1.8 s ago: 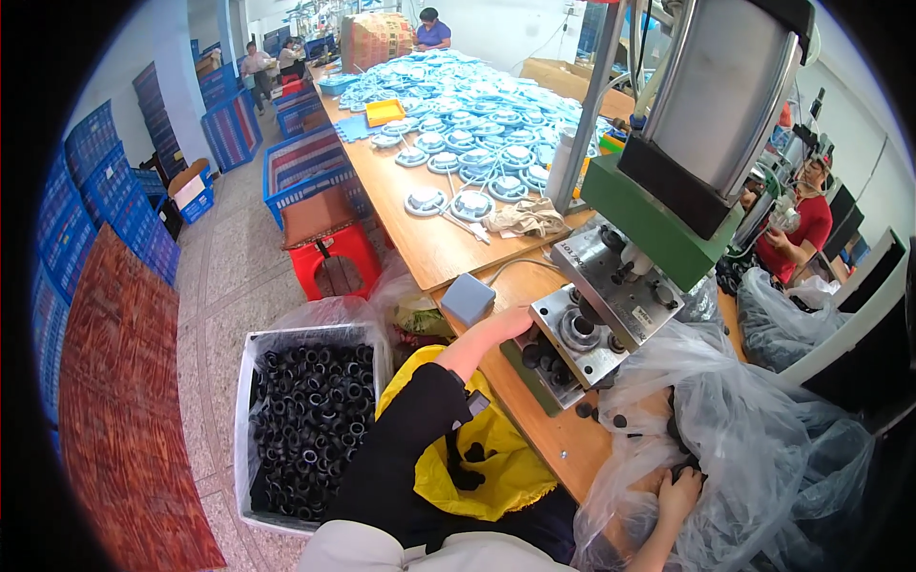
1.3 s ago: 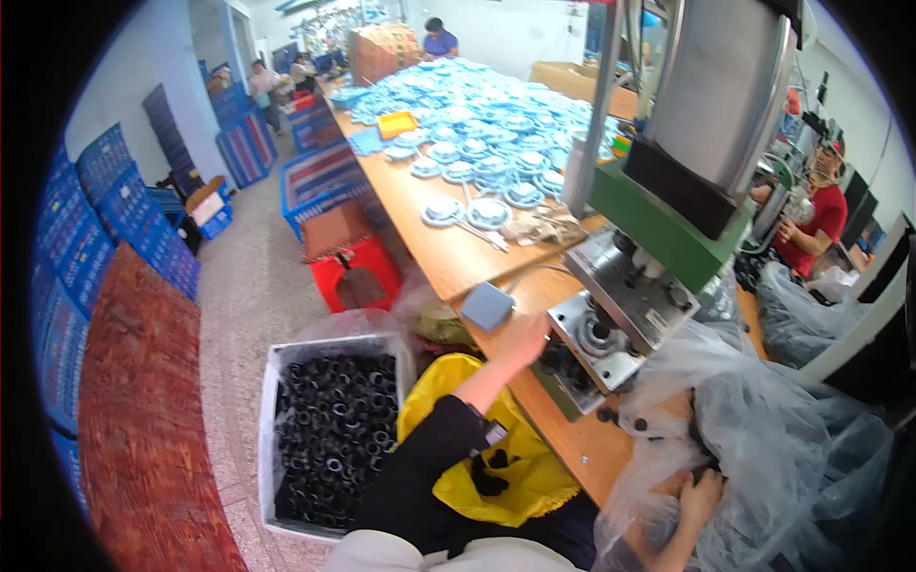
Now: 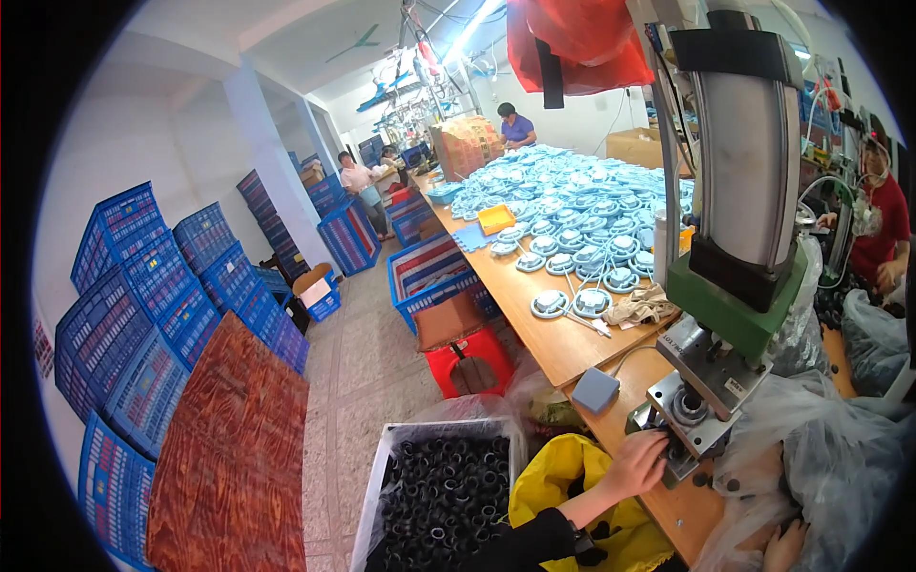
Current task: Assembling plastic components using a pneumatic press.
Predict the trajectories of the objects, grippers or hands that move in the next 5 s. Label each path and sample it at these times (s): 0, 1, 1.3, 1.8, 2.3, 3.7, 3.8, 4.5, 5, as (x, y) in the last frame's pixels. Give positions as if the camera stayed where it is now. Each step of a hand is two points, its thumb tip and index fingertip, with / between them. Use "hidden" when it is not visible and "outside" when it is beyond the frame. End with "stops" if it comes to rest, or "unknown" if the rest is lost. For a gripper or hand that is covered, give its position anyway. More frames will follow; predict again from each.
handful of black plastic scrap discs: (668, 449) hidden hidden hidden hidden (597, 524) hidden hidden hidden
left hand: (660, 454)/(663, 434) (681, 445)/(679, 437) (680, 444)/(679, 433) (682, 448)/(683, 440) (684, 446)/(679, 448) (605, 526)/(596, 521) (597, 504)/(588, 484) (622, 479)/(630, 464) (634, 460)/(638, 446)

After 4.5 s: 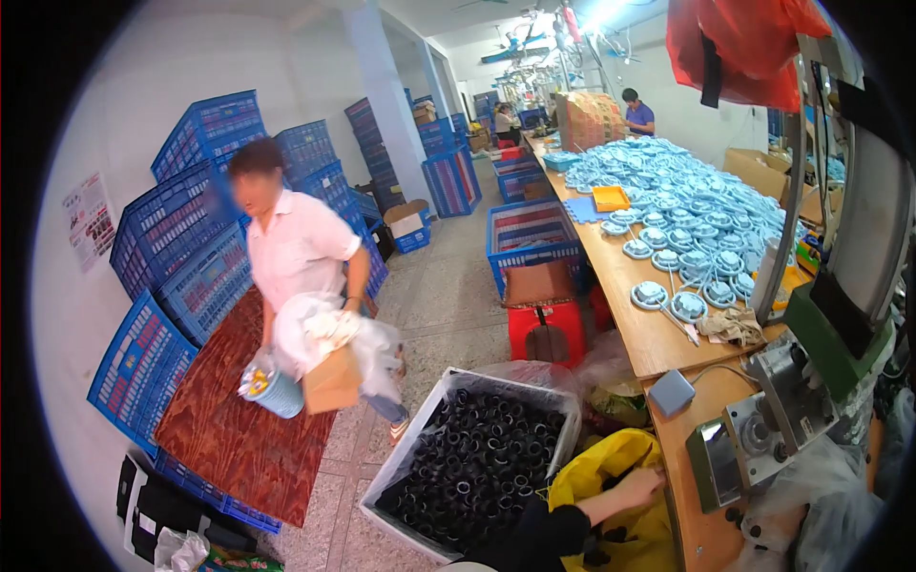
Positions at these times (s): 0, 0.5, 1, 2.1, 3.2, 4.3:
black plastic ring cap: hidden hidden hidden outside outside (747, 436)
left hand: (652, 492)/(664, 479) (669, 477)/(677, 464) (668, 476)/(676, 463) (610, 486)/(618, 471) (740, 402)/(736, 385) (681, 394)/(681, 372)
right hand: outside outside outside outside outside (734, 514)/(771, 501)

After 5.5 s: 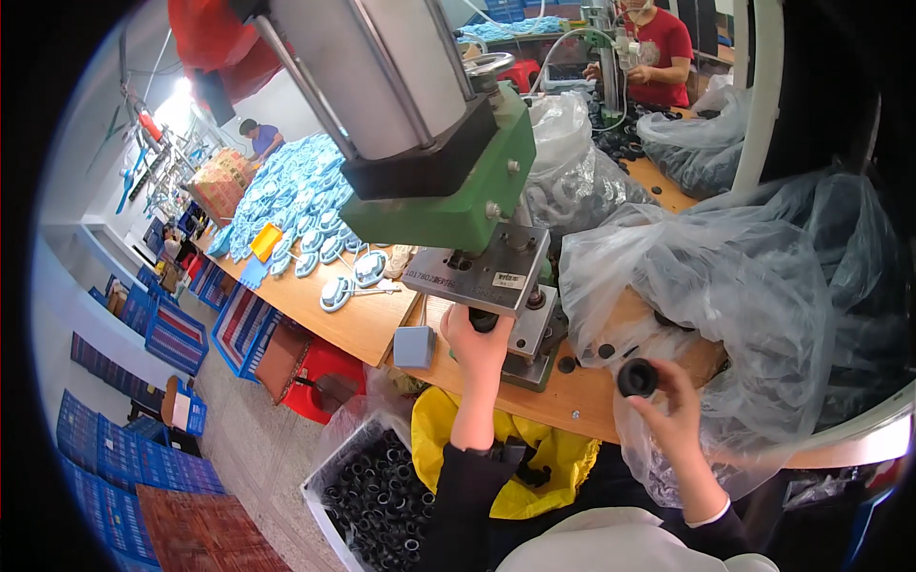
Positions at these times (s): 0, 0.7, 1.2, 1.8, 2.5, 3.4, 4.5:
black plastic ring cap: (637, 378) (494, 319) (482, 321) (482, 321) (484, 329) hidden hidden
black plastic ring cap: hidden hidden (664, 319) (669, 331) (620, 369) (497, 314) (497, 314)
black plastic ring cap: hidden hidden hidden hidden (676, 340) (676, 340) (689, 326)
left hand: (508, 308)/(487, 296) (398, 408)/(367, 401) (442, 352)/(427, 329) (444, 353)/(425, 323) (498, 320)/(476, 314) (439, 351)/(414, 337) (450, 339)/(422, 318)
right hand: (629, 402)/(650, 363) (489, 337)/(501, 305) (665, 335)/(675, 318) (662, 348)/(671, 339) (615, 398)/(630, 348) (519, 370)/(535, 318) (681, 342)/(691, 329)

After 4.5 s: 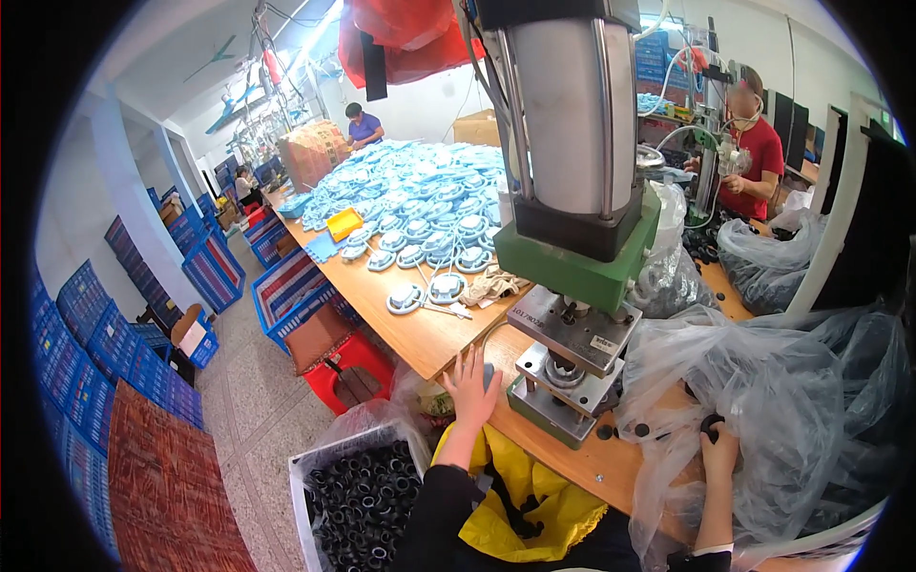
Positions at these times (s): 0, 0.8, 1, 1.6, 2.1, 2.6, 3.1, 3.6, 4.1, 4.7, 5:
black plastic ring cap: (564, 366) (507, 402) (388, 483) hidden hidden hidden hidden hidden hidden hidden hidden
black plastic ring cap: (713, 426) (629, 425) (562, 385) (526, 370) (500, 393) (471, 418) (440, 443) hidden hidden hidden hidden
black plastic ring cap: hidden (710, 426) (710, 426) (710, 426) (702, 435) (698, 464) (576, 392) (563, 371) (569, 358) (577, 341) (574, 354)
black plastic ring cap: hidden hidden hidden hidden hidden hidden hidden hidden (684, 380) (724, 381) (724, 387)
left hand: (501, 377)/(482, 350) (527, 396)/(506, 385) (400, 474)/(377, 472) (477, 385)/(465, 363) (482, 383)/(476, 362) (563, 348)/(547, 327) (452, 433)/(431, 429) (468, 412)/(449, 392) (485, 385)/(480, 367) (607, 353)/(577, 316) (595, 358)/(567, 337)
right hand: (702, 439)/(714, 429) (617, 448)/(644, 406) (556, 403)/(580, 380) (623, 434)/(644, 409) (687, 439)/(704, 431) (682, 478)/(701, 448) (563, 409)/(588, 383) (570, 412)/(601, 374) (676, 387)/(684, 377) (696, 405)/(707, 380) (695, 413)/(705, 384)

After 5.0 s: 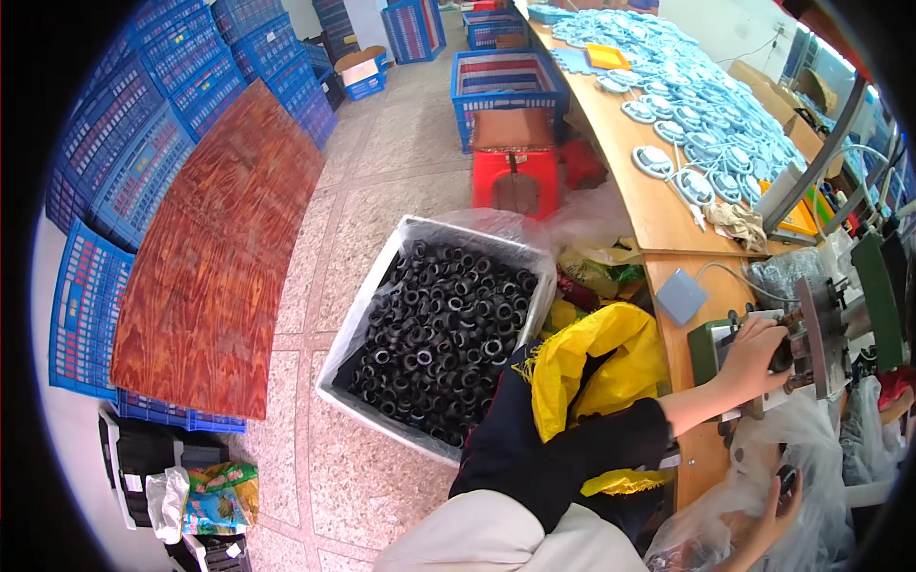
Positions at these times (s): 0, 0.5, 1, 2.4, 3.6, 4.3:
black plastic ring cap: (786, 485) (768, 481) (742, 380) (722, 332) (751, 325) hidden
black plastic ring cap: hidden hidden hidden hidden (767, 505) (749, 355)
left hand: (784, 372)/(786, 334) (460, 368)/(429, 349) (642, 314)/(644, 289) (676, 307)/(679, 278) (766, 337)/(776, 299) (522, 303)/(492, 274)
right hand: (778, 483)/(796, 471) (757, 484)/(781, 464) (739, 389)/(771, 379) (749, 478)/(762, 471) (758, 509)/(766, 514) (750, 360)/(774, 350)

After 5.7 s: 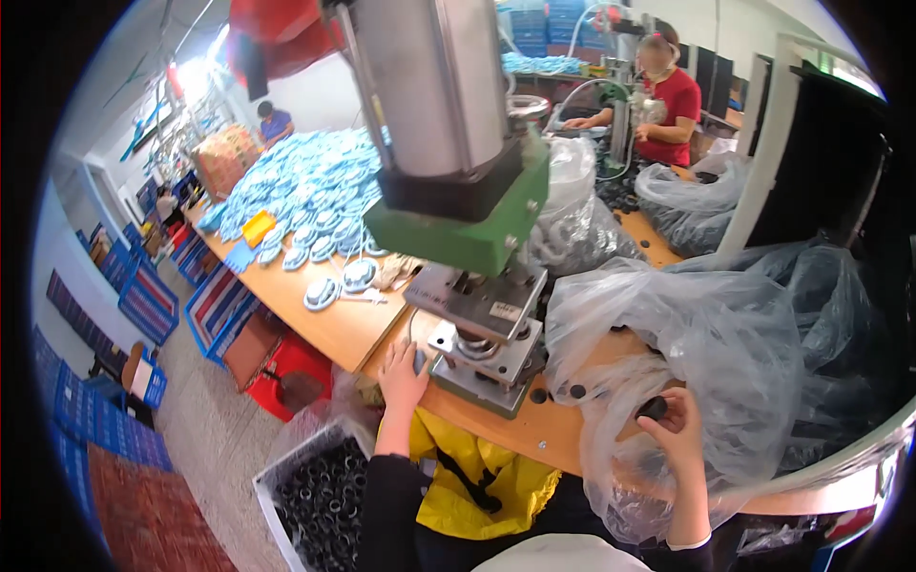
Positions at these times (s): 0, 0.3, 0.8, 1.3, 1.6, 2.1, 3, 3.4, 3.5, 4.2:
black plastic ring cap: (474, 340) (474, 340) (474, 340) (486, 334) (397, 409) hidden hidden hidden hidden hidden
black plastic ring cap: (653, 410) (648, 414) (642, 409) (615, 418) (533, 381) (478, 343) (466, 350) stops
left hand: (426, 361)/(413, 343) (428, 365)/(416, 347) (426, 358)/(410, 337) (508, 330)/(491, 314) (411, 400)/(392, 396) (351, 476)/(323, 475) (420, 365)/(408, 345) (422, 371)/(410, 346) (419, 374)/(410, 347) (435, 365)/(408, 335)
right hand: (642, 422)/(661, 395) (640, 425)/(658, 399) (634, 423)/(656, 397) (607, 439)/(624, 402) (520, 407)/(538, 363) (471, 352)/(482, 335) (634, 354)/(645, 338) (636, 346)/(648, 334) (635, 345)/(648, 336) (623, 415)/(641, 379)

